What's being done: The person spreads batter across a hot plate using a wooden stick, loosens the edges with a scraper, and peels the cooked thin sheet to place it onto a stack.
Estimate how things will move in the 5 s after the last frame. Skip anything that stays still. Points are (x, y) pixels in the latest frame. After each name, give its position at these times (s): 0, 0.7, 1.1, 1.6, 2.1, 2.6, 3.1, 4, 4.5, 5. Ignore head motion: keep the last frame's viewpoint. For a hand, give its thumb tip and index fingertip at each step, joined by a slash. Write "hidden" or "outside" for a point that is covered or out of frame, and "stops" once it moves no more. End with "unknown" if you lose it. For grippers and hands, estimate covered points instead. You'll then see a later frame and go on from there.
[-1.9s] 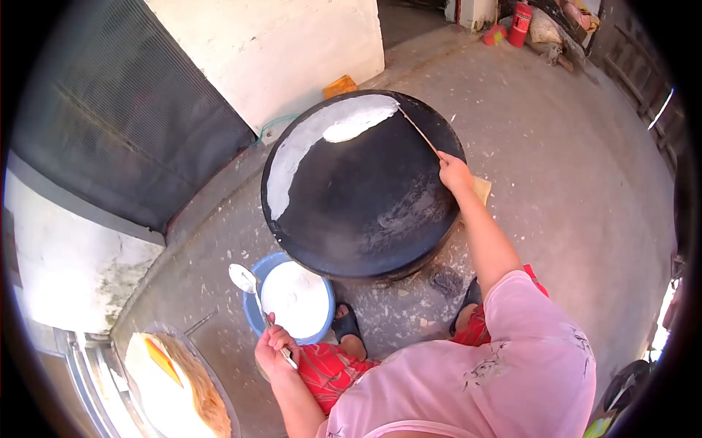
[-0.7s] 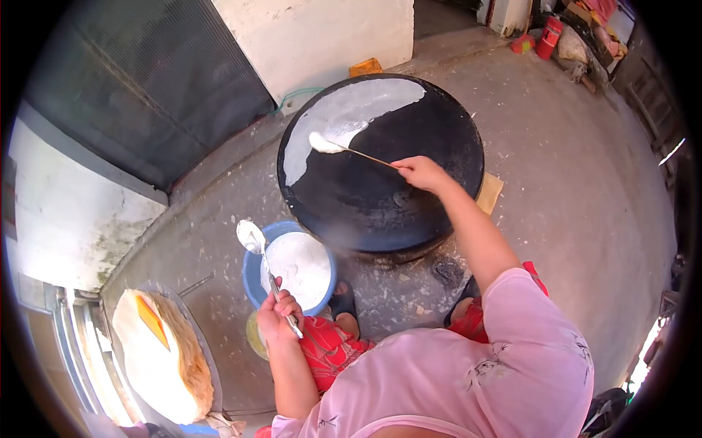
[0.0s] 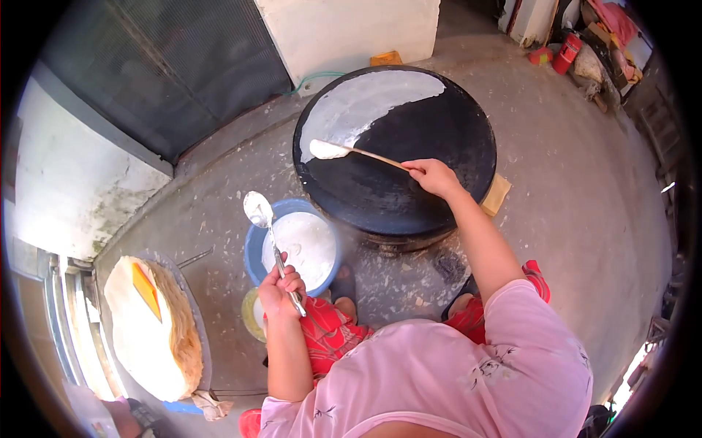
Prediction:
long flat wooden stick: (381, 158) (378, 204) (364, 211) (339, 232) (329, 236) (369, 237) (397, 252) (434, 255) (483, 210) (494, 176)
metal ladle: (276, 252) (271, 259) (264, 262) (256, 263) (259, 268) (264, 269) (268, 268) (280, 258) (288, 252) (296, 243)
left hand: (277, 265)/(283, 254) (271, 270)/(276, 259) (263, 273)/(270, 263) (259, 279)/(266, 266) (259, 280)/(266, 270) (263, 281)/(269, 271) (267, 277)/(275, 269) (278, 269)/(288, 261) (285, 263)/(295, 254) (294, 256)/(303, 244)
right hand: (409, 175)/(403, 168) (409, 224)/(403, 215) (381, 249)/(382, 226) (342, 260)/(347, 228) (336, 267)/(339, 235) (368, 269)/(376, 240) (398, 289)/(403, 258) (445, 279)/(439, 261) (494, 241)/(491, 222) (511, 203)/(504, 185)

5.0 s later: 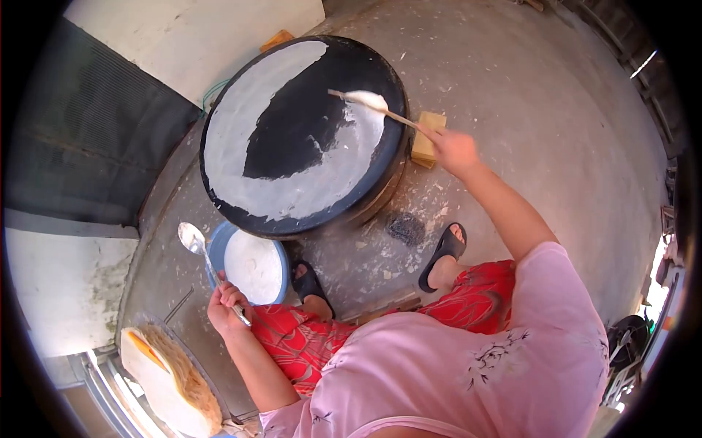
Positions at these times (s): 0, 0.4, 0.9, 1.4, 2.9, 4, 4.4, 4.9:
long flat wooden stick: (403, 120) (396, 93) (373, 65) (367, 66) (336, 109) (295, 154) (291, 196) (305, 179)
metal ladle: (214, 274) (215, 264) (221, 251) (221, 251) (210, 277) (210, 284) stops
left hand: (218, 286)/(220, 273) (221, 279)/(223, 264) (225, 268)/(228, 254) (223, 267)/(226, 253) (216, 291)/(217, 278) (215, 295)/(215, 284) stops
right hand: (437, 144)/(418, 127) (428, 108)/(411, 97) (394, 75)/(378, 64) (400, 69)/(381, 60) (354, 120)/(349, 114) (321, 154)/(314, 151) (316, 207)/(298, 197) (337, 194)/(323, 180)

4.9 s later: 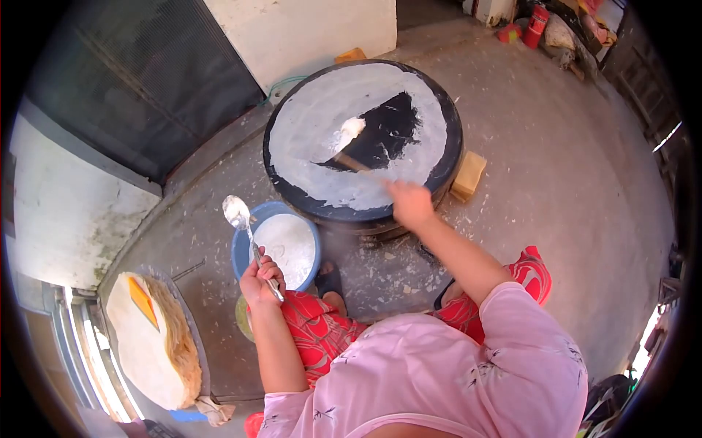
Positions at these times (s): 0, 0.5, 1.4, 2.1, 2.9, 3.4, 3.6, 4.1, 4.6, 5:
long flat wooden stick: (374, 176) (416, 137) (429, 139) (380, 172) (401, 183) (400, 184) (440, 156) (439, 164) (390, 197) (390, 212)
right hand: (398, 196)/(389, 181) (432, 166)/(427, 154) (454, 156)/(448, 152) (398, 184)/(393, 178) (416, 211)/(410, 189) (425, 209)/(417, 189) (452, 191)/(449, 169) (461, 181)/(453, 174) (419, 213)/(413, 205) (414, 238)/(402, 220)

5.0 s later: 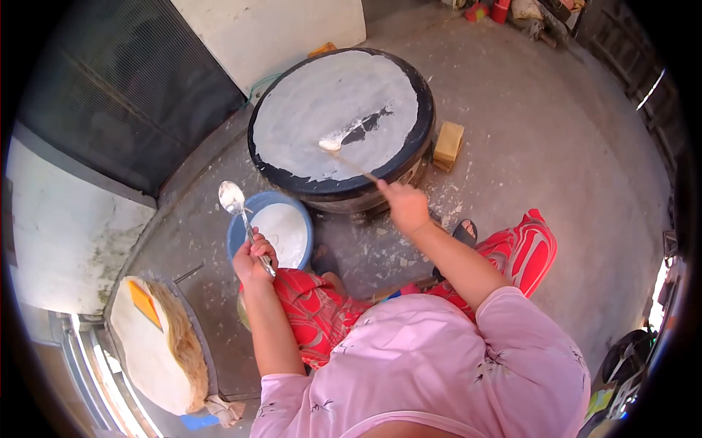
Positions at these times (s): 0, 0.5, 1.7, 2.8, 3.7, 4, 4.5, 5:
long flat wooden stick: (370, 176) (419, 145) (379, 182) (331, 219) (413, 172) (412, 169) (376, 159) (358, 142)
metal ladle: (248, 229) (248, 232) (285, 213) (237, 202) (266, 249) stops
left hand: (249, 238)/(255, 229) (249, 242)/(255, 233) (294, 241)/(283, 224) (230, 236)/(246, 212) (253, 278)/(262, 270) (263, 263)/(271, 255) (210, 214)/(213, 208) (268, 164)/(277, 160)
right hand: (397, 198)/(383, 182) (437, 180)/(431, 160) (407, 202)/(401, 193) (368, 242)/(361, 229) (427, 200)/(422, 186) (422, 209)/(418, 195) (391, 212)/(391, 187) (379, 164)/(377, 149)

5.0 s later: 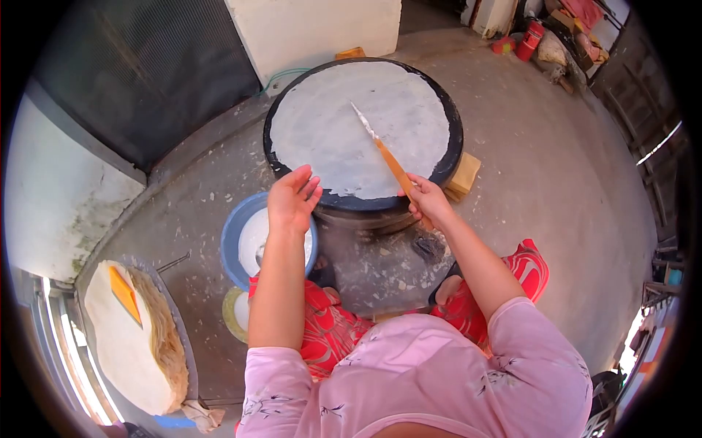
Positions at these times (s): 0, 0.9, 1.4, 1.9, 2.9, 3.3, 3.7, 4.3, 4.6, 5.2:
long flat wooden stick: (392, 163) (387, 150) (394, 120) (397, 142) (445, 149) (414, 177) (403, 176) (411, 182) (371, 202) (343, 127)
left hand: (299, 171)/(307, 167) (306, 163)/(315, 160) (305, 161)/(314, 159) (304, 161)/(311, 159) (309, 164)/(317, 161) (309, 165)/(318, 162) (311, 168)/(321, 165) (304, 170)/(314, 166) (317, 176)/(325, 171) (323, 174)/(329, 169)
right hand: (410, 191)/(408, 174) (403, 167)/(397, 157) (409, 139)/(403, 130) (416, 160)/(409, 151) (453, 168)/(451, 159) (436, 208)/(428, 195) (422, 213)/(417, 196) (430, 225)/(428, 208) (413, 234)/(403, 224) (362, 146)/(358, 135)

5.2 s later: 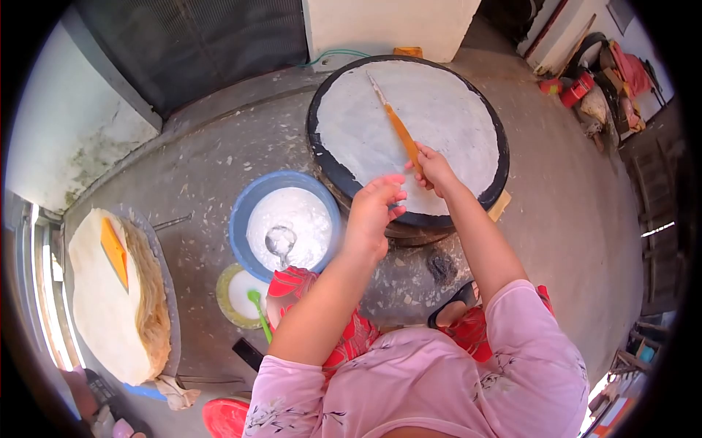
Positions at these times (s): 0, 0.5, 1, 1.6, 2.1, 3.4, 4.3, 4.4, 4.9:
long flat wooden stick: (400, 129) (396, 105) (323, 216) (312, 227) stops
orange scraper with metal edge: (114, 252) (114, 252) (114, 252) (114, 252) (109, 242) (515, 176) (457, 63) (431, 54) (300, 108)
left hand: (394, 184)/(398, 178) (395, 181)/(400, 176) (393, 183)/(398, 177) (181, 197)/(176, 182) (122, 257)/(123, 260) (296, 292)/(285, 268) (336, 227)/(317, 213) (334, 227)/(315, 214) (324, 241)/(306, 226)
right hand: (420, 156)/(416, 143) (416, 134)/(411, 119) (355, 242)/(342, 236) (393, 289)/(390, 278) (399, 293)/(396, 285) (522, 176)/(532, 171) (469, 62)/(469, 50) (444, 53)/(440, 38) (314, 87)/(293, 84)

